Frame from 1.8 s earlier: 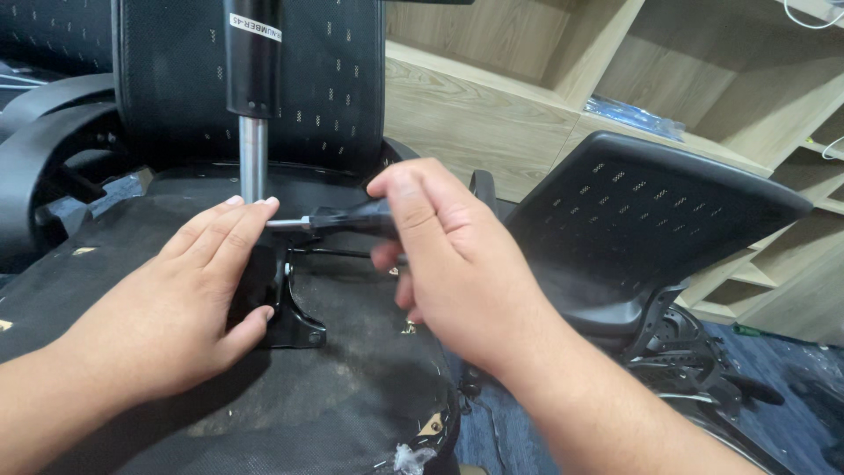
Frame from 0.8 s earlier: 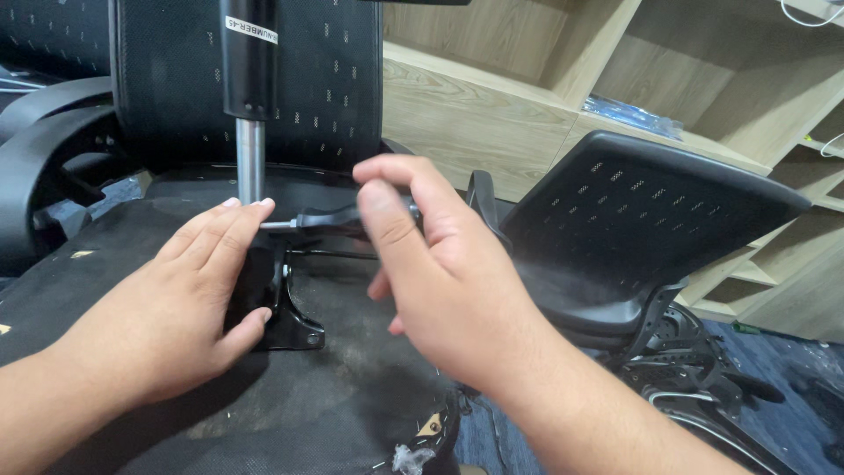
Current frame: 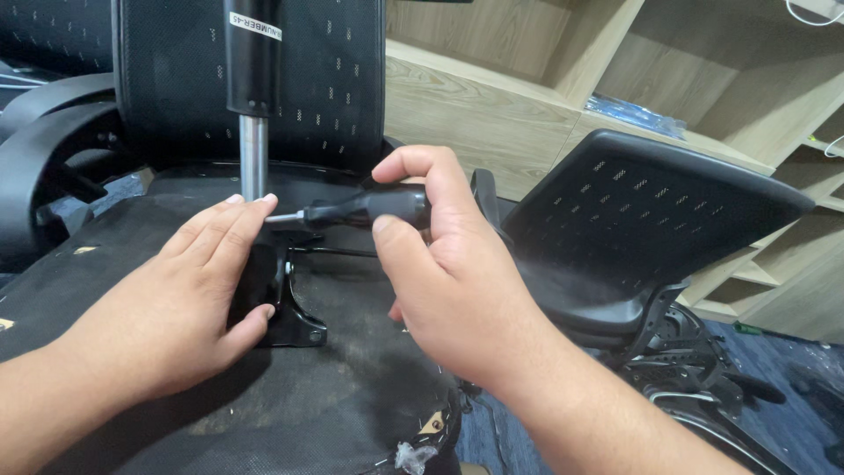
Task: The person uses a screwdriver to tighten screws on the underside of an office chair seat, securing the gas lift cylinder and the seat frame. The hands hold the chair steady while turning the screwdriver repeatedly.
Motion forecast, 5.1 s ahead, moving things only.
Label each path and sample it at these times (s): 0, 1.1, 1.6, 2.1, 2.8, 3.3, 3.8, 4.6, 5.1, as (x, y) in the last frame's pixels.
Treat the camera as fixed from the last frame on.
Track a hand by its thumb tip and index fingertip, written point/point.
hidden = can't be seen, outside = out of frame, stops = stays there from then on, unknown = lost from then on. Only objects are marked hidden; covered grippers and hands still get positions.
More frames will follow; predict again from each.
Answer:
right hand: (377, 221)/(372, 175) (358, 233)/(363, 187) (359, 232)/(362, 193) (369, 230)/(363, 171) (384, 188)/(363, 194) (383, 198)/(363, 203) (377, 200)/(359, 199) (381, 197)/(361, 201) (384, 206)/(377, 199)

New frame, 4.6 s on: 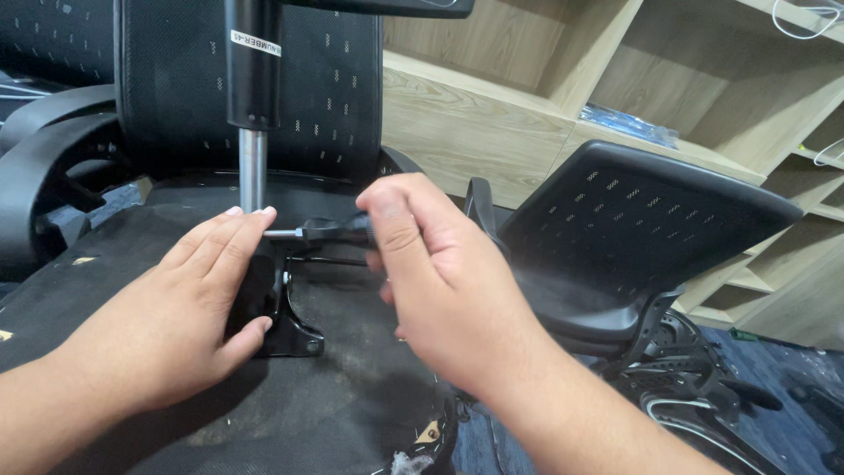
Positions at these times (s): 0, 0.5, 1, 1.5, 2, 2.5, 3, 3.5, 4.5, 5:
right hand: (379, 210)/(360, 214) (382, 218)/(376, 211) (378, 214)/(360, 216) (373, 211)/(356, 203) (363, 218)/(356, 211) (372, 210)/(358, 204) (374, 232)/(365, 206) (371, 231)/(367, 197) (368, 217)/(369, 195) (371, 203)/(360, 198)

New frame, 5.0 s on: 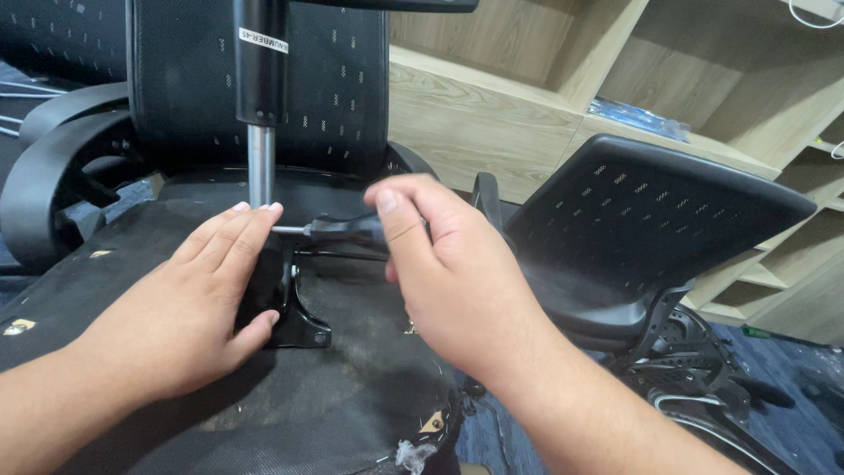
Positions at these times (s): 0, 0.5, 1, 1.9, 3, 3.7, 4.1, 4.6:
right hand: (377, 196)/(365, 192) (396, 190)/(369, 202) (383, 225)/(370, 214) (382, 218)/(370, 199) (377, 243)/(369, 196) (386, 210)/(366, 207) (380, 210)/(366, 204) (379, 204)/(364, 207)

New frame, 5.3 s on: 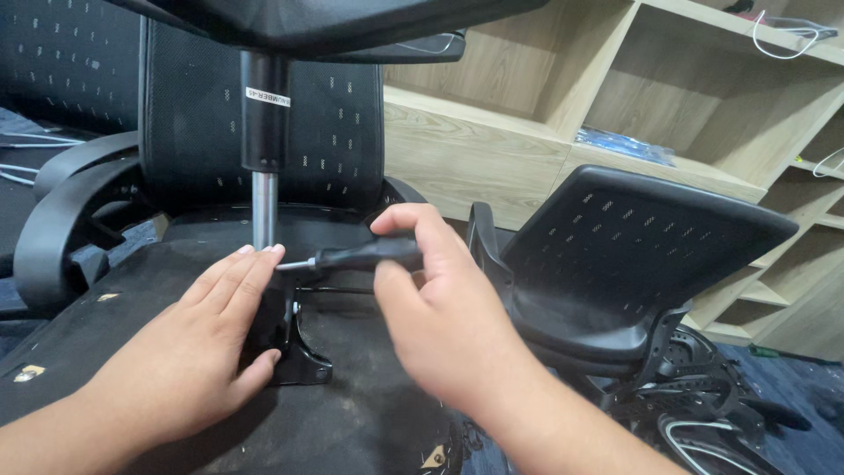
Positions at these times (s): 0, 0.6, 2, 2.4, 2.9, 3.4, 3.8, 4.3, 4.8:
right hand: (381, 265)/(376, 233) (353, 274)/(362, 239) (378, 256)/(379, 241) (366, 248)/(358, 250) (376, 267)/(371, 248) (366, 266)/(368, 232) (367, 268)/(359, 255) (364, 262)/(356, 237) (365, 257)/(354, 227)

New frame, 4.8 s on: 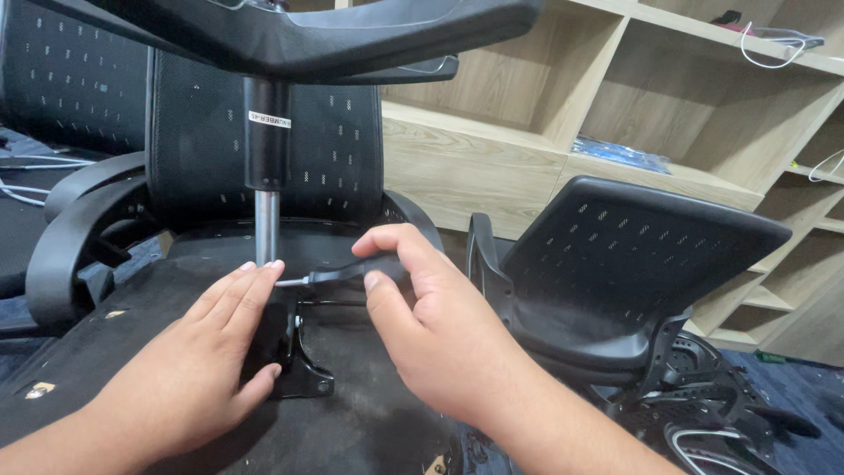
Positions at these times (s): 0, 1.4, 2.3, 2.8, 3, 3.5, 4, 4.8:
right hand: (363, 273)/(352, 244) (368, 284)/(356, 251) (367, 280)/(359, 235) (379, 297)/(365, 245) (368, 274)/(362, 268) (365, 265)/(356, 266) (358, 272)/(352, 269) (366, 264)/(370, 258)

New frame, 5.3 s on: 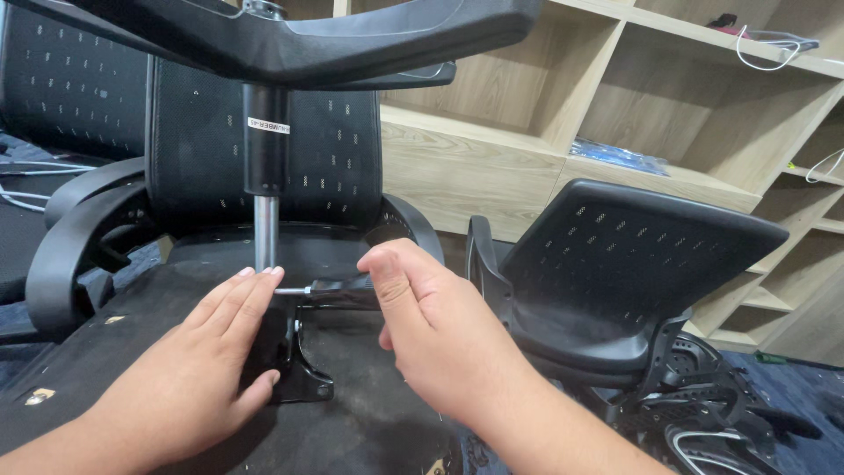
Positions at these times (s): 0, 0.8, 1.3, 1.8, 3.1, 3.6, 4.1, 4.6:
right hand: (372, 267)/(359, 275) (362, 306)/(352, 260) (366, 307)/(359, 264) (366, 307)/(358, 271) (369, 285)/(368, 277) (369, 284)/(365, 282) (369, 294)/(367, 271) (366, 292)/(368, 256)

